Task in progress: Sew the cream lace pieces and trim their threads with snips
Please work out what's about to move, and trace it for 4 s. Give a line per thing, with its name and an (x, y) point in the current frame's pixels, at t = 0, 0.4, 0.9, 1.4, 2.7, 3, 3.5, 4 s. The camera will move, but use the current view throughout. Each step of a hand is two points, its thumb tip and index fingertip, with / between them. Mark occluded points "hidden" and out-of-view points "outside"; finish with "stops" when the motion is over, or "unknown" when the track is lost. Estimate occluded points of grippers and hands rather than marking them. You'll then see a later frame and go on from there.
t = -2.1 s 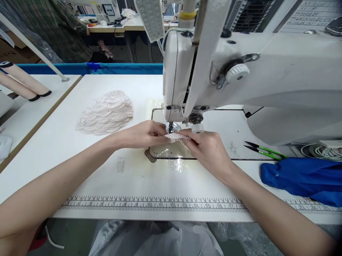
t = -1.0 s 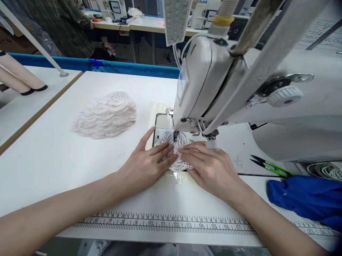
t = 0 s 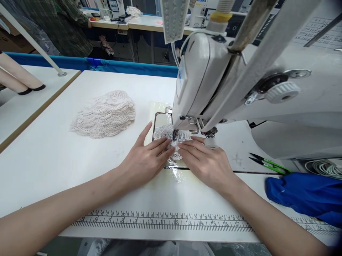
cream lace piece: (175, 141) (174, 137) (173, 136) (171, 132) (167, 135) (172, 157) (177, 157) (177, 157)
left hand: (168, 155)/(176, 149) (171, 153)/(176, 145) (170, 160)/(176, 151) (170, 154)/(174, 146) (168, 150)/(162, 144) (165, 150)/(174, 144) stops
right hand: (188, 150)/(180, 152) (190, 145)/(180, 142) (181, 154)/(179, 149) (181, 151)/(178, 147) (192, 147)/(182, 144) (189, 153)/(176, 149) (189, 151)/(180, 142) (190, 150)/(180, 137)

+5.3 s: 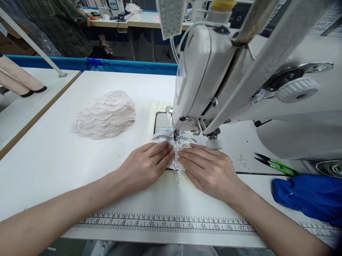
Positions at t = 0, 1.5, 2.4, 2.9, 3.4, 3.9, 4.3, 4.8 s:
cream lace piece: (176, 148) (175, 139) (173, 135) (170, 129) (168, 126) (146, 170) (147, 172) (162, 168)
left hand: (167, 160)/(175, 153) (169, 157)/(176, 150) (171, 159)/(174, 146) (172, 155)/(174, 141) (172, 152)/(173, 136) (158, 140)/(159, 134) (161, 153)/(150, 156) (152, 163)/(155, 149)
right hand: (186, 161)/(179, 160) (186, 155)/(178, 152) (181, 154)/(179, 149) (180, 150)/(178, 144) (186, 148)/(186, 142) (183, 154)/(176, 152) (166, 171)/(171, 160) (179, 158)/(183, 168)

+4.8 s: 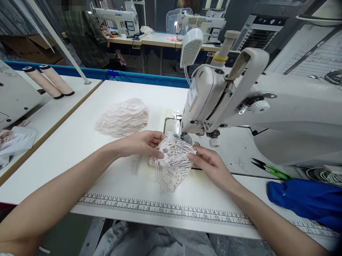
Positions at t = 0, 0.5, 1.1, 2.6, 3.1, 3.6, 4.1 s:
cream lace piece: (173, 162) (174, 165) (176, 163) (184, 174) (185, 176) stops
left hand: (166, 157)/(167, 147) (166, 168)/(175, 151) (167, 170)/(168, 161) (175, 156)/(176, 161) (176, 157)/(179, 162) (176, 158)/(180, 162) (179, 158)/(182, 161)
right hand: (188, 153)/(190, 163) (189, 152)/(190, 160) (193, 145)/(195, 158) (186, 159)/(182, 158) (189, 163)/(186, 160) (191, 162)/(185, 163) (193, 167)/(191, 172)

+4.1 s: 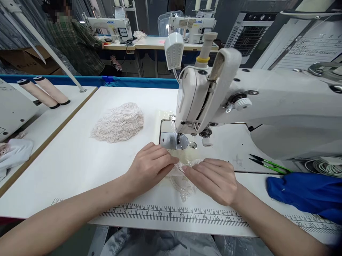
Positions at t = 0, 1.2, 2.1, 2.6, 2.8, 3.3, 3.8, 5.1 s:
cream lace piece: (181, 179) (192, 176) (194, 169) (189, 167) (188, 166) (187, 161) (188, 159) (189, 148)
left hand: (174, 160)/(177, 162) (176, 158)/(179, 158) (178, 164)/(183, 156) (177, 164)/(182, 154) (177, 163)/(181, 153) (179, 161)/(181, 151) (180, 161)/(180, 151) (178, 141)/(180, 144)
right hand: (188, 168)/(186, 173) (183, 150)/(183, 154) (198, 143)/(198, 141) (190, 152)/(184, 145) (190, 152)/(184, 143) (190, 150)/(184, 140) (191, 149)/(184, 139) (187, 147)/(187, 145)

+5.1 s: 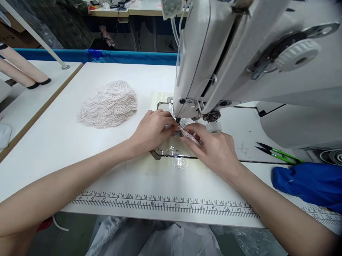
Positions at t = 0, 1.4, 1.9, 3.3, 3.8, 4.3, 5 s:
cream lace piece: (188, 135) (184, 133) (185, 128) (184, 122) (184, 123) (186, 131) (167, 140)
left hand: (176, 127)/(178, 130) (173, 146)/(178, 138) (174, 144)/(177, 136) (174, 136)/(175, 130) (174, 135)/(175, 129) (181, 149)/(185, 137) (153, 127)/(162, 124)
right hand: (187, 134)/(187, 131) (188, 142)/(181, 143) (190, 138)/(181, 138) (188, 139)/(180, 129) (188, 138)/(180, 127) (192, 132)/(183, 124) (198, 141)/(182, 137)

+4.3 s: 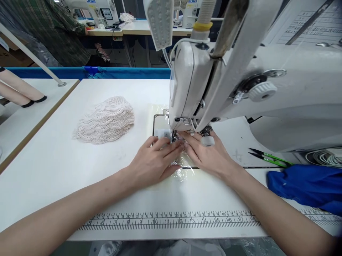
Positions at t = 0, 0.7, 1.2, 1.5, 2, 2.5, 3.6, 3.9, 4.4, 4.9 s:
cream lace piece: (183, 142) (165, 152) (161, 135) (156, 137) (156, 139) (157, 137) (171, 141) stops
left hand: (179, 161)/(182, 148) (151, 140)/(160, 137) (170, 156)/(176, 148) (177, 167)/(177, 152) (179, 168)/(176, 150) (172, 163)/(174, 150) (176, 141)/(174, 139) (169, 143)/(174, 139) (173, 138)/(175, 145) unknown
right hand: (188, 143)/(179, 135) (195, 151)/(179, 148) (191, 153)/(181, 155) (193, 152)/(179, 150) (195, 153)/(179, 147) (193, 152)/(178, 146) (181, 138)/(180, 140) stops

